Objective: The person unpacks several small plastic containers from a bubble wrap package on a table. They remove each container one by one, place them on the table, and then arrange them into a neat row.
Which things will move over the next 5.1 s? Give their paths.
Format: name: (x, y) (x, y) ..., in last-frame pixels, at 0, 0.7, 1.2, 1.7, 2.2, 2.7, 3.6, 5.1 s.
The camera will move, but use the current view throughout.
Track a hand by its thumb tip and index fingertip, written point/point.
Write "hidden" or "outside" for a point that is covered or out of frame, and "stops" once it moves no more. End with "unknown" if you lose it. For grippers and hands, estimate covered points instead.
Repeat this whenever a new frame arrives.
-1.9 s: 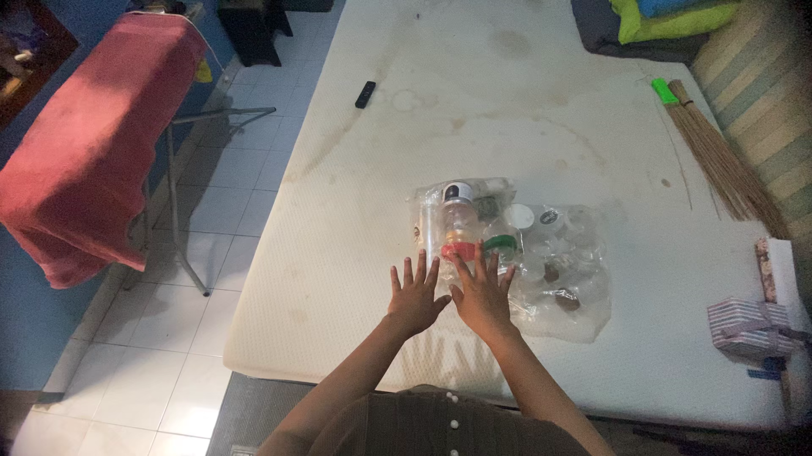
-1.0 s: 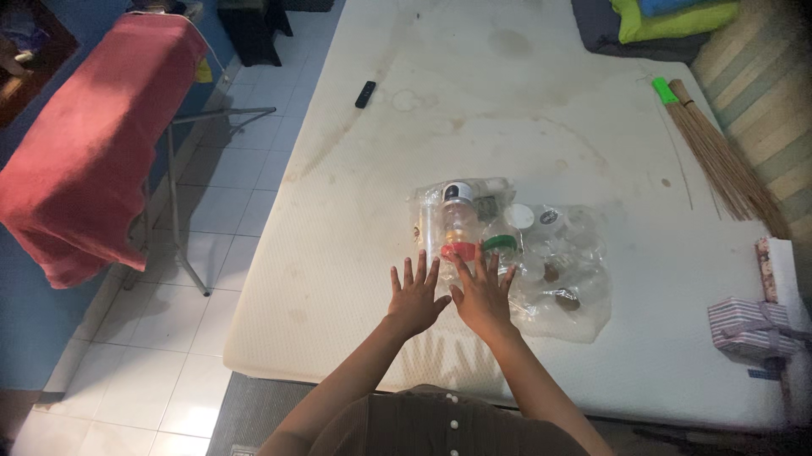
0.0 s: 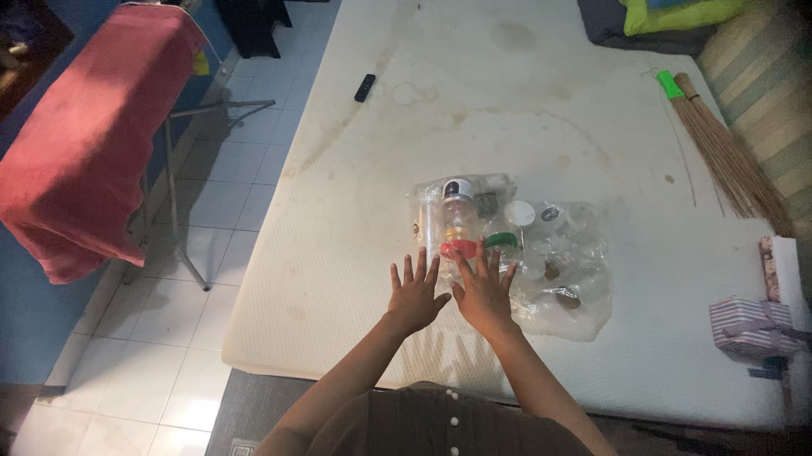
jar with red lid: (458, 253) (458, 253) (458, 253) (458, 253) (458, 253) (450, 245) (470, 317) (345, 237)
left hand: (449, 297)/(435, 256) (445, 296)/(430, 256) (436, 297)/(430, 282) (436, 296)/(432, 265) (434, 298)/(434, 265) (429, 313)/(434, 280) (436, 322)/(446, 286) (360, 257)/(339, 214)
right hand: (452, 286)/(457, 249) (454, 282)/(458, 244) (473, 286)/(478, 269) (452, 307)/(452, 288) (441, 276)/(451, 246) (439, 233)/(473, 229) (463, 297)/(496, 302) (471, 298)/(495, 271)

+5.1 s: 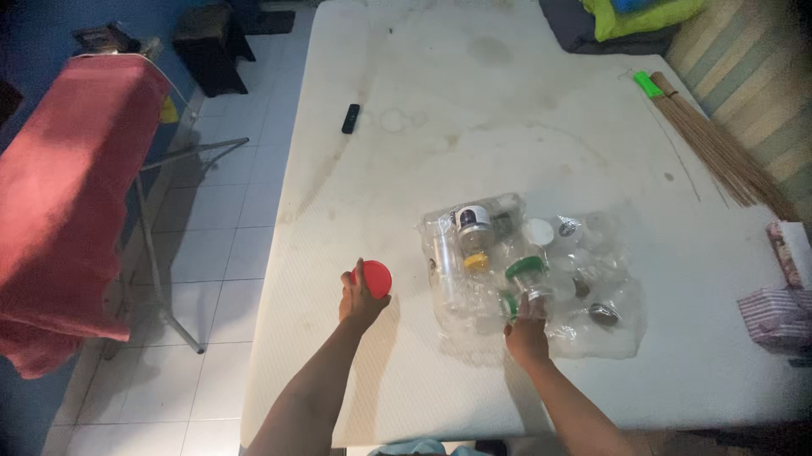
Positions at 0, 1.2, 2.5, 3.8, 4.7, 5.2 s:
small jar with green lid: (510, 305) (510, 305) (493, 311) (495, 344) (388, 329) (384, 335)
clear jar with silver lid: (535, 300) hidden hidden (534, 346) (432, 347) (418, 327)
left hand: (388, 301)/(358, 259) (443, 358)/(453, 329) (477, 379)/(486, 351) (470, 357)/(478, 333) (396, 344)/(371, 312) (385, 357)/(387, 321)
right hand: (508, 325)/(529, 293) (496, 299)/(539, 304) (485, 320)/(530, 303) (509, 345)/(539, 334) (444, 354)/(441, 338) (409, 345)/(437, 311)

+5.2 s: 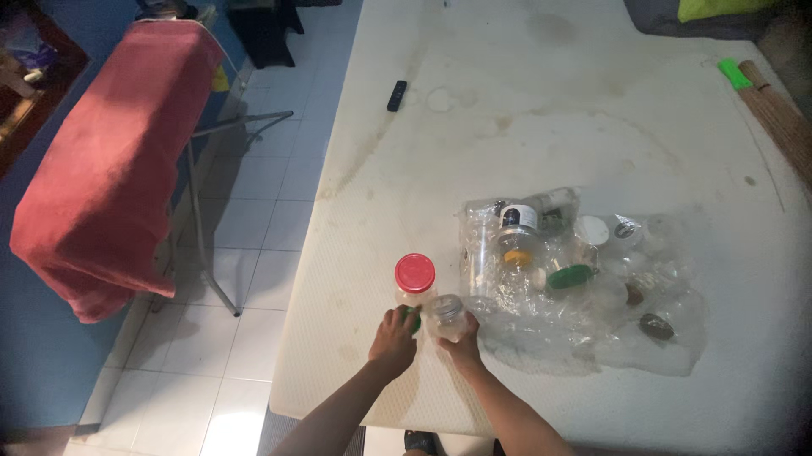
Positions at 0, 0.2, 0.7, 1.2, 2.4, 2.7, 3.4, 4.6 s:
clear plastic bag: (520, 279) (520, 279) (520, 279) (537, 256) (549, 224) (545, 232) (550, 245) (548, 227)
clear jar with silver lid: (447, 318) (445, 315) (468, 331) stops
wide jar with dark green lid: (572, 280) (572, 280) (572, 280) (572, 280) (571, 262) (593, 305) (535, 339) (536, 307)
tall clear container with translucent lid: (478, 256) (478, 256) (478, 256) (478, 256) hidden hidden hidden (548, 288)
left hand: (411, 344)/(416, 308) (418, 348)/(443, 319) (470, 355)/(485, 339) (526, 308)/(532, 280) (528, 222)/(547, 198) (523, 229)/(550, 201) (511, 239)/(546, 223) (519, 241)/(540, 221)
right hand: (436, 334)/(467, 303) (439, 342)/(467, 307) (538, 332)/(552, 321) (559, 292)/(558, 278) (555, 286)/(564, 236) (569, 327)/(585, 273) (522, 362)/(520, 310) (556, 273)/(557, 276)

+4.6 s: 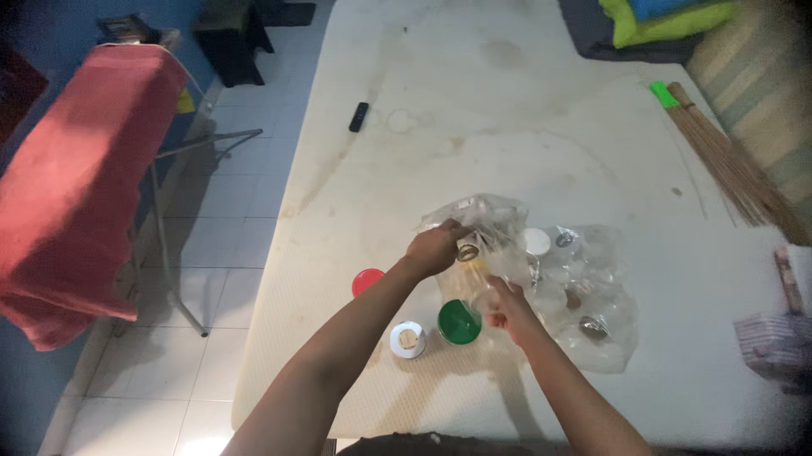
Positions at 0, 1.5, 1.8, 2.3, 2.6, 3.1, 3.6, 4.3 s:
tall clear container with translucent lid: (485, 294) (394, 230) (400, 246) (403, 258) (398, 267) (407, 253) (414, 250) (441, 278)
left hand: (452, 248)/(473, 230) (410, 254)/(401, 203) (419, 275)/(419, 228) (422, 289)/(418, 238) (418, 286)/(417, 238) (397, 277)/(398, 233) (418, 274)/(402, 232) (477, 276)/(482, 232)
right hand: (492, 279)/(499, 283) (458, 257)/(458, 249) (457, 255)/(460, 248) (460, 259)/(466, 252) (478, 298)/(487, 289) (426, 237)/(430, 237) (425, 251)/(432, 240) (489, 281)/(490, 259)

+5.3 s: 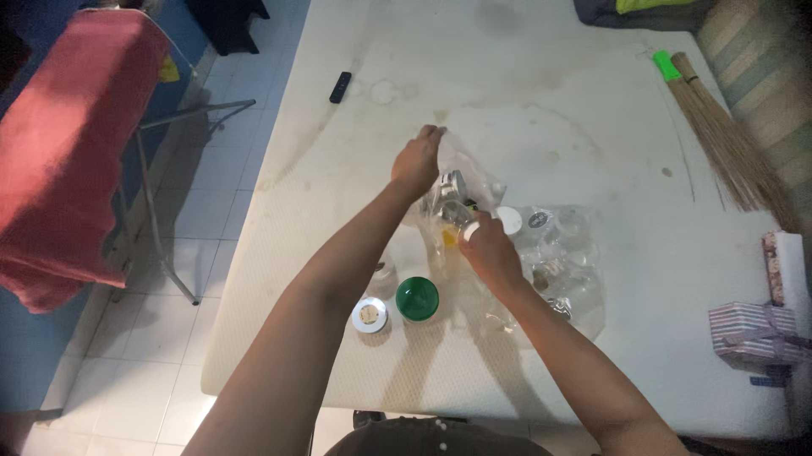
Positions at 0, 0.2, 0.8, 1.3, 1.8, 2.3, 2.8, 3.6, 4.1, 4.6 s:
clear plastic bag: (462, 190) (456, 188) (453, 201) (463, 213) (455, 205) stops
small bottle with white cap: (466, 225) (484, 225) (482, 270) (461, 295) (451, 281) stops
jar with yellow lid: (449, 234) (449, 234) (449, 234) (449, 234) (449, 234) (445, 224) (444, 229) (440, 241) (434, 248) (381, 271)
left hand: (426, 157)/(443, 132) (417, 151)/(434, 125) (398, 159)/(427, 133) (413, 185)/(436, 174) (406, 240)/(426, 208) (395, 253)/(412, 227) (374, 288)/(388, 269) (362, 297)/(374, 281) (334, 270)/(338, 252) (342, 283)/(349, 268)
right hand: (463, 240)/(479, 214) (484, 243)/(505, 217) (469, 283)/(500, 270) (452, 304)/(469, 283) (469, 299)/(480, 278) (433, 238)/(458, 211) (437, 236)/(469, 222) (443, 228)/(456, 230) (446, 252)/(457, 236) (371, 281)/(389, 255)

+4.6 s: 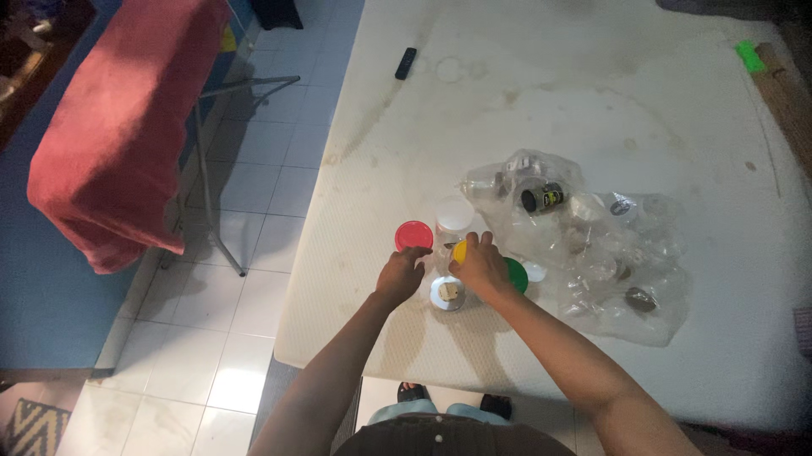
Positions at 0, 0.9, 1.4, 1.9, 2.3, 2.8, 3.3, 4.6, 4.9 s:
clear plastic bag: (525, 200) (525, 200) (525, 200) (525, 200) (523, 162) (527, 149) (503, 131) (503, 166) (498, 145)
jar with black lid and dark label: (542, 198) (542, 198) (542, 198) (546, 186) (529, 189) (655, 202) (539, 241) hidden (530, 238)
clear jar with black and white label: (525, 172) (525, 172) (525, 172) (525, 172) (525, 172) (525, 172) (525, 172) (487, 187) (489, 174)
left hand: (422, 266)/(428, 252) (444, 246)/(455, 237) (503, 229)/(514, 201) (502, 208)/(502, 171) (486, 175)/(492, 137) (471, 143)/(474, 107) (450, 103)/(446, 64) (442, 168)/(458, 128) (441, 147)/(449, 104)
right hand: (452, 265)/(470, 240) (472, 267)/(488, 274) (510, 191)/(517, 181) (527, 213)/(520, 201) (524, 200)/(521, 181) (624, 223)/(662, 184) (523, 254)/(545, 232) (486, 210)/(489, 175) (473, 180)/(493, 146)

